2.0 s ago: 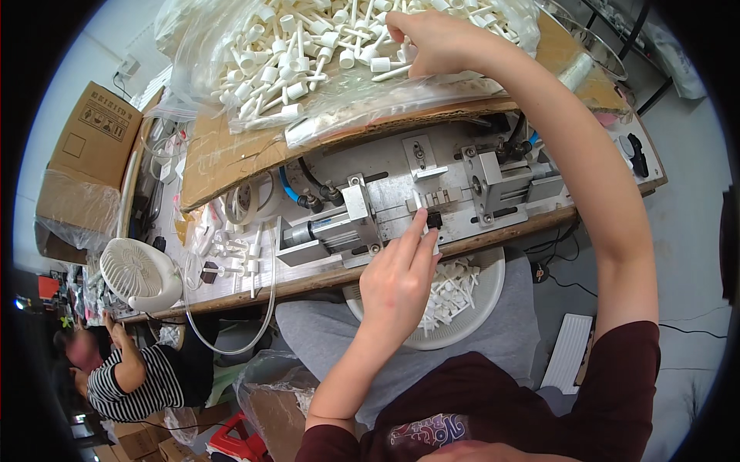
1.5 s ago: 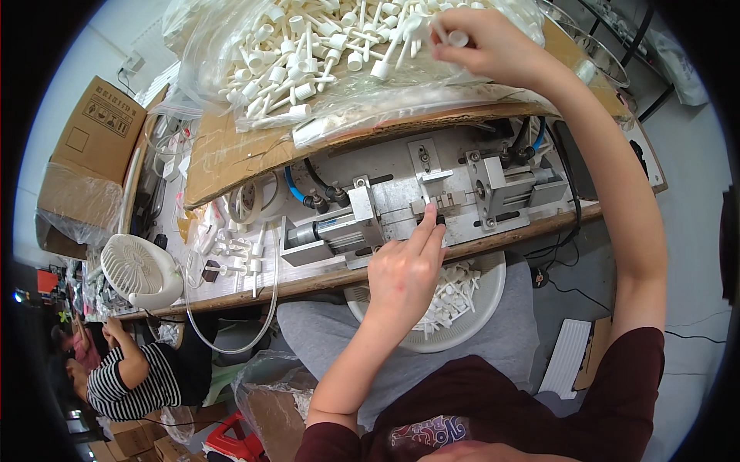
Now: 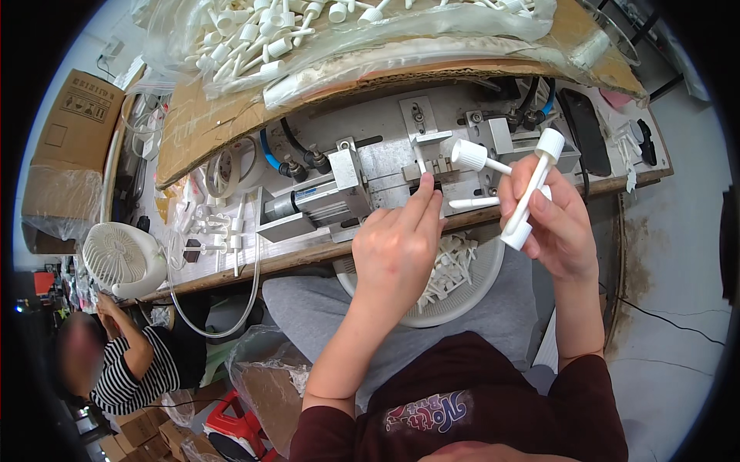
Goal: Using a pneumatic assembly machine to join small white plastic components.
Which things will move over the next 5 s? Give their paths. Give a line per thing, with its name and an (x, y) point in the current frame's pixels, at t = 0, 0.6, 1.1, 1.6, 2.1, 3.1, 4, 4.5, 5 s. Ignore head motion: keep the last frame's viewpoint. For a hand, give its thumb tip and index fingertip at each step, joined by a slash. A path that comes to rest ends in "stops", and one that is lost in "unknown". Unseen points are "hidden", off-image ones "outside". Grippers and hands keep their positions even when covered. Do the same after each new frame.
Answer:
white plastic capped stem: (421, 166) (422, 182) hidden hidden hidden hidden hidden hidden hidden
white plastic capped stem: (476, 158) (458, 237) (421, 175) (420, 168) hidden hidden hidden hidden hidden
white plastic capped stem: (540, 169) (511, 217) (519, 201) (502, 205) (438, 231) (428, 197) hidden hidden hidden
white plastic capped stem: (521, 224) (511, 271) (513, 252) (505, 245) (499, 195) (474, 231) (422, 171) hidden hidden
white plastic capped stem: (476, 203) (470, 268) (470, 241) (468, 232) (477, 230) (496, 228) (502, 210) (421, 173) (420, 167)
left hand: (436, 223)/(436, 199) (441, 245)/(455, 216) (430, 230)/(429, 208) (433, 224)/(431, 200) (442, 270)/(441, 235) (462, 273)/(466, 251) (436, 226)/(437, 201) (361, 6)/outside (387, 87)/(383, 47)
right hand: (538, 190)/(512, 188) (521, 247)/(495, 247) (519, 223)/(502, 227) (495, 221)/(487, 221) (470, 238)/(481, 218) (470, 226)/(486, 206) (484, 255)/(498, 221) (445, 228)/(438, 210) (439, 224)/(433, 207)

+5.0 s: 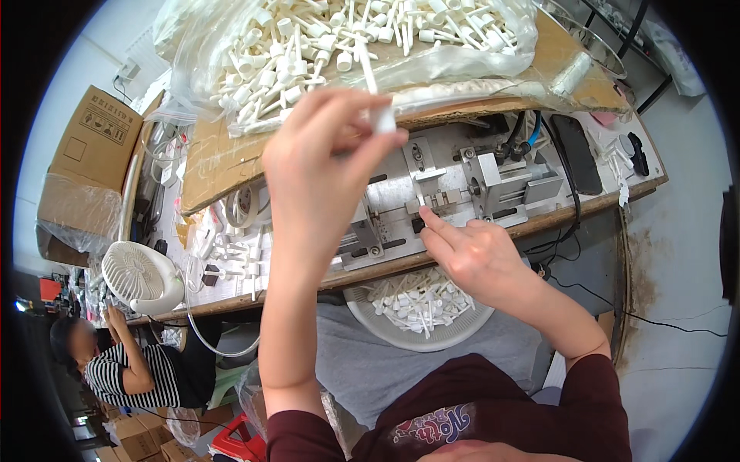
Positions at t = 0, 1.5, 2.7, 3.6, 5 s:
white plastic capped stem: (375, 92) (403, 209) (490, 243) (421, 202) hidden
white plastic capped stem: hidden hidden hidden (503, 276) (421, 201)
left hand: (388, 134)/(384, 100) (416, 254)/(416, 215) (475, 287)/(470, 254) (432, 249)/(431, 228) (426, 248)/(427, 231)
right hand: (439, 252)/(433, 237) (449, 192)/(432, 173) (490, 215)/(466, 242) (522, 214)/(487, 229) (484, 285)/(483, 280)

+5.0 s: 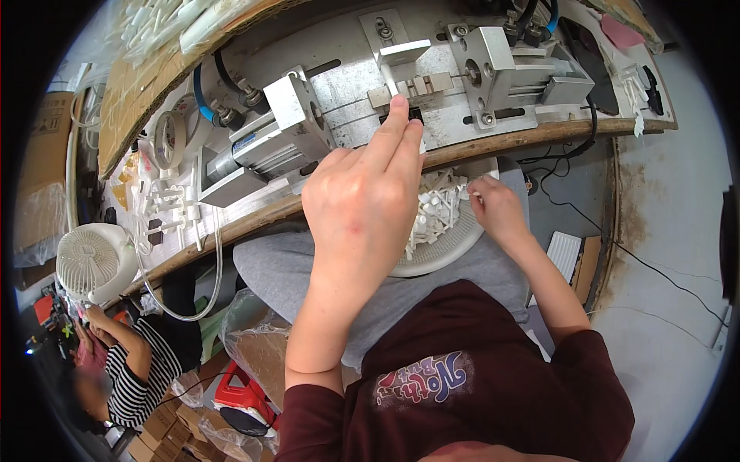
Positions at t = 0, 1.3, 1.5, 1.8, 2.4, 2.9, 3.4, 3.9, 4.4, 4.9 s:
white plastic capped stem: (472, 194) (432, 263) (435, 265) (432, 265) (453, 212) (446, 187) (435, 169) (396, 101) (398, 90) (397, 86)
left hand: (403, 155)/(405, 133) (423, 213)/(402, 255) (425, 214)/(405, 257) (416, 214)/(397, 259) (432, 266)/(437, 216) (452, 250)/(446, 219) (447, 231)/(442, 195) (417, 166)/(414, 140) (419, 160)/(416, 131) (414, 159)/(415, 133)
right hand: (474, 198)/(473, 193) (440, 274)/(451, 257) (438, 276)/(450, 260) (445, 274)/(455, 260) (493, 213)/(505, 171) outside unknown

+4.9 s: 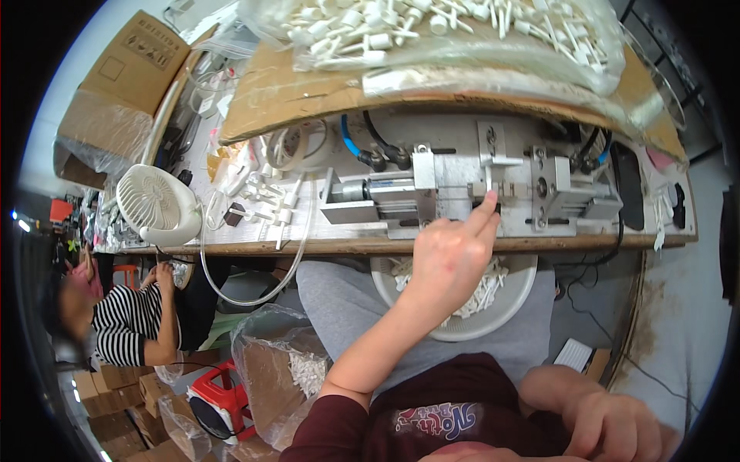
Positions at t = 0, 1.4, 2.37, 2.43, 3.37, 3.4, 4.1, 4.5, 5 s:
left hand: (485, 240)/(492, 220) (272, 389)/(294, 385) (242, 435)/(258, 445) (234, 459)/outside (399, 399)/(426, 375) (402, 398)/(429, 372) (427, 354)/(443, 337) (435, 298)/(452, 289) (449, 310)/(467, 299)

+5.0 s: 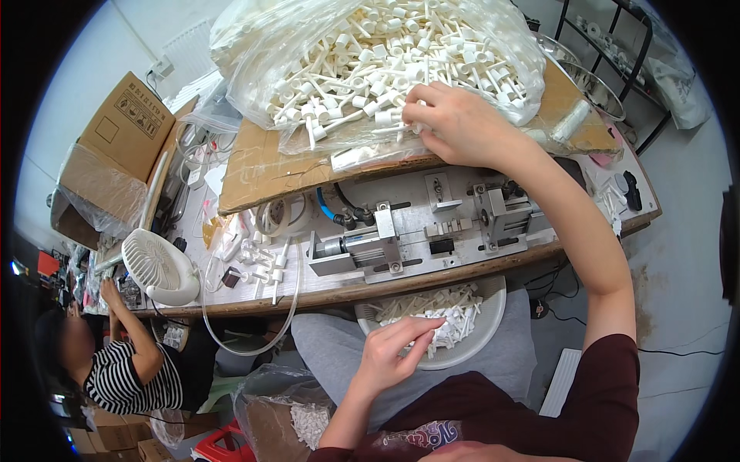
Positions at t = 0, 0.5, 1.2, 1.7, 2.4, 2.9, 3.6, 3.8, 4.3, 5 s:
white plastic capped stem: hidden (431, 82) (440, 280) (446, 253) (438, 225) hidden hidden hidden hidden hidden
white plastic capped stem: hidden hidden (430, 275) (397, 278) (413, 269) (434, 235) (440, 224) (442, 239) hidden hidden
white plastic capped stem: hidden hidden hidden hidden hidden hidden (449, 104) (456, 185) (442, 244) (443, 238)
white plastic capped stem: hidden hidden hidden hidden hidden hidden hidden (495, 124) (517, 204) (473, 239)
left hand: (426, 334)/(439, 321) (429, 334)/(441, 321) (440, 289)/(458, 292) (414, 286)/(423, 265) (420, 304)/(408, 269) (440, 277)/(440, 257) (447, 271)/(446, 249) (454, 267)/(437, 222) (451, 279)/(446, 257) (449, 246)/(446, 224)
right hand: (428, 130)/(413, 121) (460, 89)/(452, 82) (462, 300)/(456, 265) (458, 283)/(458, 266) (453, 273)/(452, 264) (423, 119)/(418, 108) (448, 96)/(444, 89) (471, 152)/(460, 150) (509, 207)/(490, 182) (477, 270)/(478, 247)

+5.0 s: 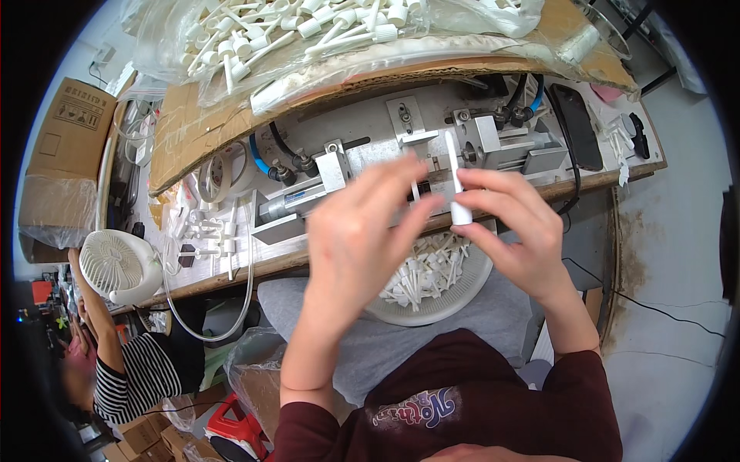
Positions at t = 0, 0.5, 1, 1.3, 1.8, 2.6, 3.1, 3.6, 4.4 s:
white plastic capped stem: (457, 185) (412, 164) hidden hidden hidden hidden hidden hidden hidden
white plastic capped stem: hidden hidden hidden hidden (398, 171) (412, 204) (414, 168) (412, 165) hidden
white plastic capped stem: hidden hidden hidden hidden hidden hidden (438, 1) (481, 138) (414, 176)
white plastic capped stem: hidden hidden hidden hidden hidden hidden outside (467, 111) (484, 170)
left hand: (424, 195)/(418, 166) (414, 46)/(359, 36) (422, 48)/(383, 34) (440, 122)/(419, 108) (433, 224)/(420, 217) (422, 245)/(416, 222) (426, 222)/(425, 199) (427, 220)/(425, 197) (424, 230)/(423, 205)
right hand: (463, 225)/(464, 197) (435, 225)/(432, 209) (449, 189)/(445, 165) (450, 1)/outside outside (415, 6)/outside (463, 7)/outside (487, 144)/(485, 107) (485, 198)/(489, 171)

